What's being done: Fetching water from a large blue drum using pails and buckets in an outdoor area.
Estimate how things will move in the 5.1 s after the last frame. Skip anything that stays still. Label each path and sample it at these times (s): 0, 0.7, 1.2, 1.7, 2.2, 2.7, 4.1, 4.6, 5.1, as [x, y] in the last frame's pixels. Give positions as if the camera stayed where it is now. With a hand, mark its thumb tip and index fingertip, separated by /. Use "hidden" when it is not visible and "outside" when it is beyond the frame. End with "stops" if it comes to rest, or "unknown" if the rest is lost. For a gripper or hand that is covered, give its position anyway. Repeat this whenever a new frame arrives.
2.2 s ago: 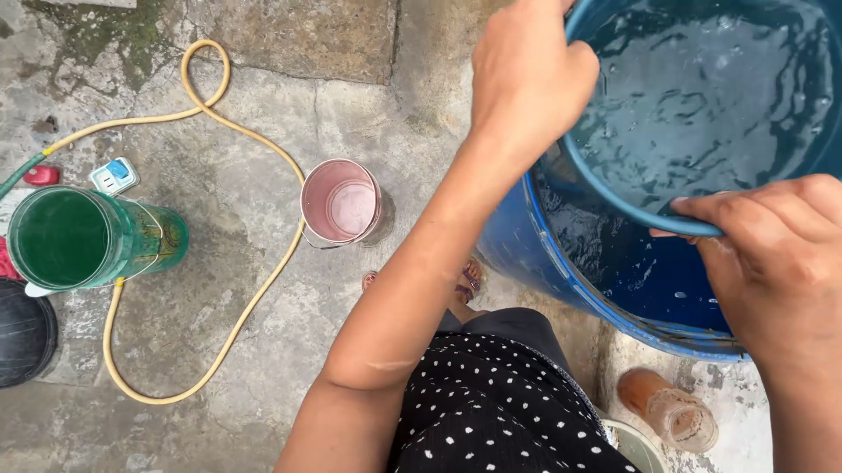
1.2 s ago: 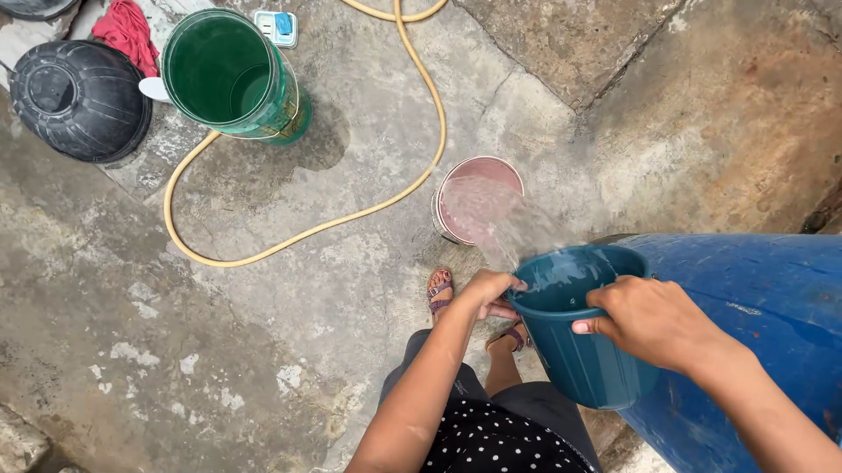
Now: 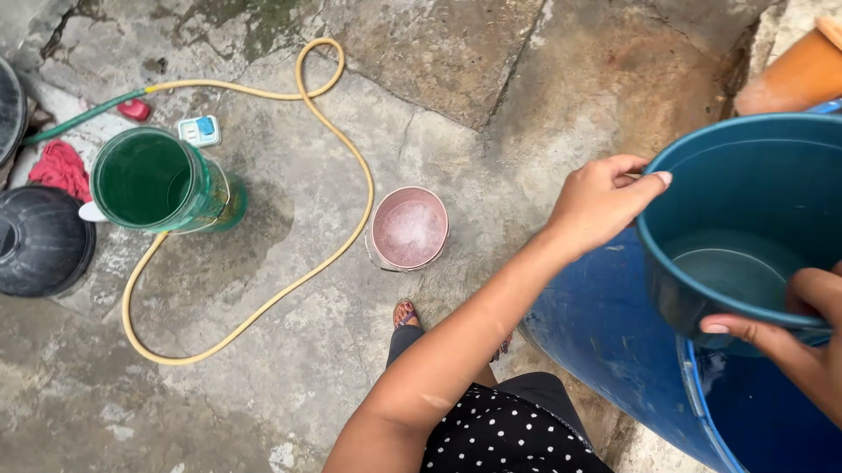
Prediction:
small teal plastic pail: [743, 234] [684, 360] [710, 292] [823, 337] outside [549, 301] [630, 314] [765, 366] [711, 356]
left hand: [661, 178]/[653, 170] [672, 300]/[661, 262] [665, 285]/[646, 253] [802, 252]/[761, 265] outside/[810, 205] [480, 287]/[479, 288] [535, 257]/[545, 269] [772, 301]/[720, 263] [678, 326]/[663, 285]
right hand: [716, 336]/[781, 330] [682, 322]/[702, 332] [660, 309]/[684, 319] [782, 378]/[817, 393] outside [554, 372]/[579, 358] [624, 327]/[674, 311] [743, 352]/[789, 364] [654, 322]/[662, 323]

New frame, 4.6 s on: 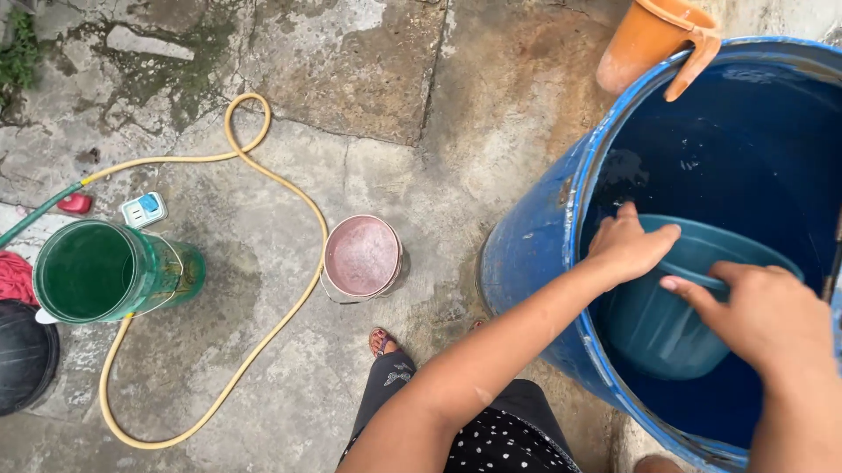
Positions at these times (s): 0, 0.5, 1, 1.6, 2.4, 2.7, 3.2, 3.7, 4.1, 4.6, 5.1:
small teal plastic pail: [691, 296] [659, 303] [643, 263] [702, 277] [428, 330] [407, 362] [410, 345] [404, 312] [440, 244] [425, 209] [383, 229]
pink bucket with wire handle: [363, 256] [363, 256] [363, 256] [363, 256] [363, 256] [363, 256] [363, 256] [363, 256] [363, 256] [314, 237] [320, 242]
left hand: [676, 231]/[631, 209] [616, 280]/[594, 244] [608, 285]/[591, 244] [659, 223]/[634, 234] [348, 278]/[373, 278] [361, 337]/[372, 338] [384, 343]/[402, 351] [379, 328]/[391, 332] [358, 322]/[355, 325] [339, 291]/[335, 293] [337, 254]/[333, 255]
right hand: [669, 287]/[714, 289] [605, 284]/[614, 284] [609, 293]/[608, 294] [672, 326]/[707, 332] [450, 409]/[461, 393] [392, 409]/[406, 382] [336, 367]/[356, 331] [418, 332]/[427, 313] [442, 266]/[457, 261] [428, 242]/[435, 238] [346, 255]/[348, 251]

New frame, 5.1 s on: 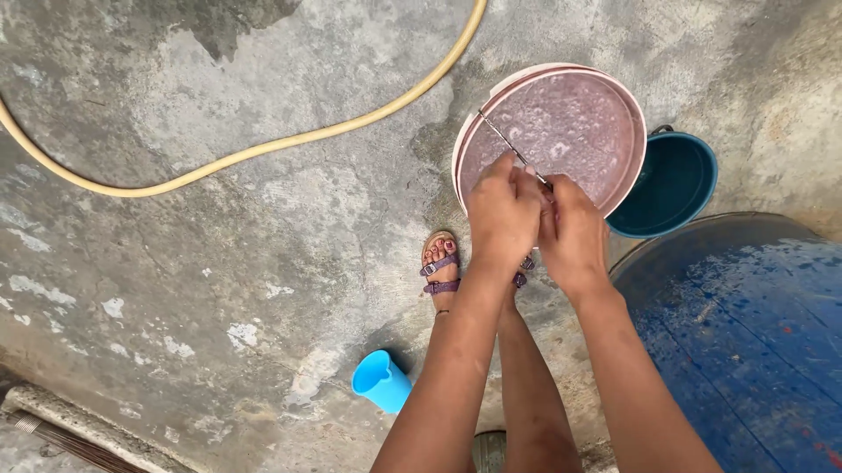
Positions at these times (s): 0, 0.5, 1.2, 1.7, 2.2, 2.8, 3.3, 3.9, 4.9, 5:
pink bucket with wire handle: [550, 147] [533, 188] hidden hidden hidden hidden hidden hidden hidden hidden
left hand: [529, 173]/[511, 150] [523, 223]/[522, 220] outside unknown
right hand: [543, 196]/[550, 184] [543, 232]/[549, 244] outside unknown

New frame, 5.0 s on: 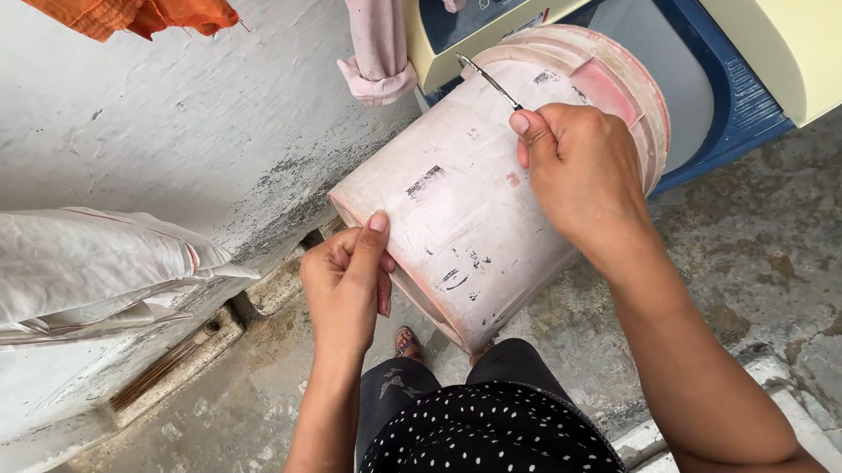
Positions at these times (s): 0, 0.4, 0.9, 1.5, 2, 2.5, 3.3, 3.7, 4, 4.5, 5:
pink bucket with wire handle: [503, 188] [499, 186] [443, 227] [319, 408] outside outside outside outside outside outside outside
left hand: [377, 219]/[388, 270] [376, 222]/[388, 271] [349, 302]/[388, 327] outside/[311, 460] outside outside outside outside outside outside outside
right hand: [512, 117]/[526, 160] [509, 116]/[524, 165] [359, 263]/[385, 285] outside outside outside outside outside outside outside outside

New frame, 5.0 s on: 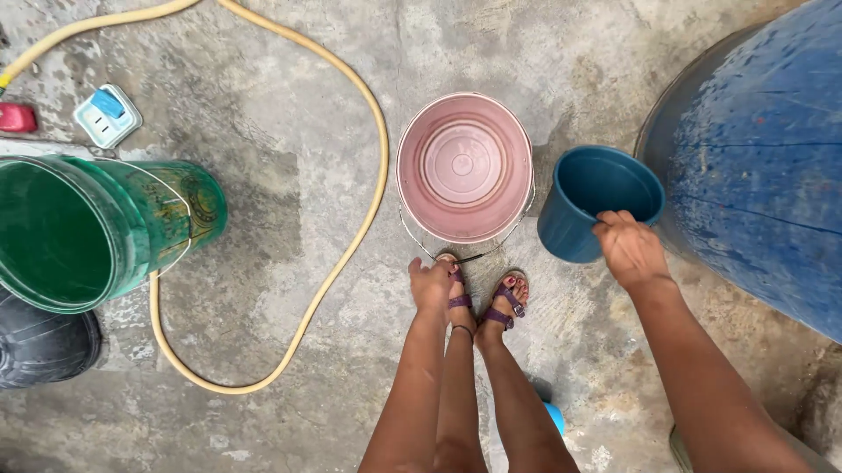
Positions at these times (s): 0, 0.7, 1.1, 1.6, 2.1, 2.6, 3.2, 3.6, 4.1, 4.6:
small teal plastic pail: [599, 202] [550, 350] [540, 373] outside hidden outside outside outside hidden hidden
left hand: [447, 262]/[423, 257] [449, 274]/[461, 280] [426, 307]/[449, 355] [669, 318]/[575, 239] unknown
right hand: [610, 237]/[599, 231] [615, 341]/[595, 328] [604, 265]/[584, 249] outside unknown

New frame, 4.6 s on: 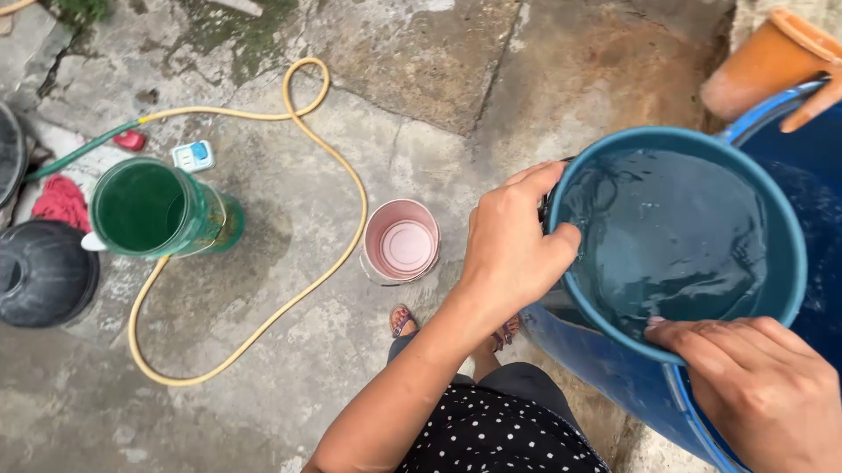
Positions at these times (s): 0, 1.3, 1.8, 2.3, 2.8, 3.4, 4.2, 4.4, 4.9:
small teal plastic pail: [671, 243] [465, 302] [498, 227] [714, 327] [610, 344] [611, 305] [681, 318] [744, 326] [715, 297]
left hand: [561, 230]/[565, 171] [425, 311]/[442, 314] [437, 244]/[435, 207] [693, 255]/[681, 218] [634, 295]/[625, 270] [597, 280]/[597, 253] [628, 263]/[632, 259] [679, 267]/[684, 255] [624, 242]/[620, 226]
right hand: [686, 360]/[659, 333] [376, 316]/[385, 279] [463, 307]/[497, 272] [682, 305]/[725, 307] [616, 310]/[630, 306] [568, 338]/[571, 333] [666, 379]/[658, 372] [725, 405]/[703, 378] [728, 414]/[692, 378]

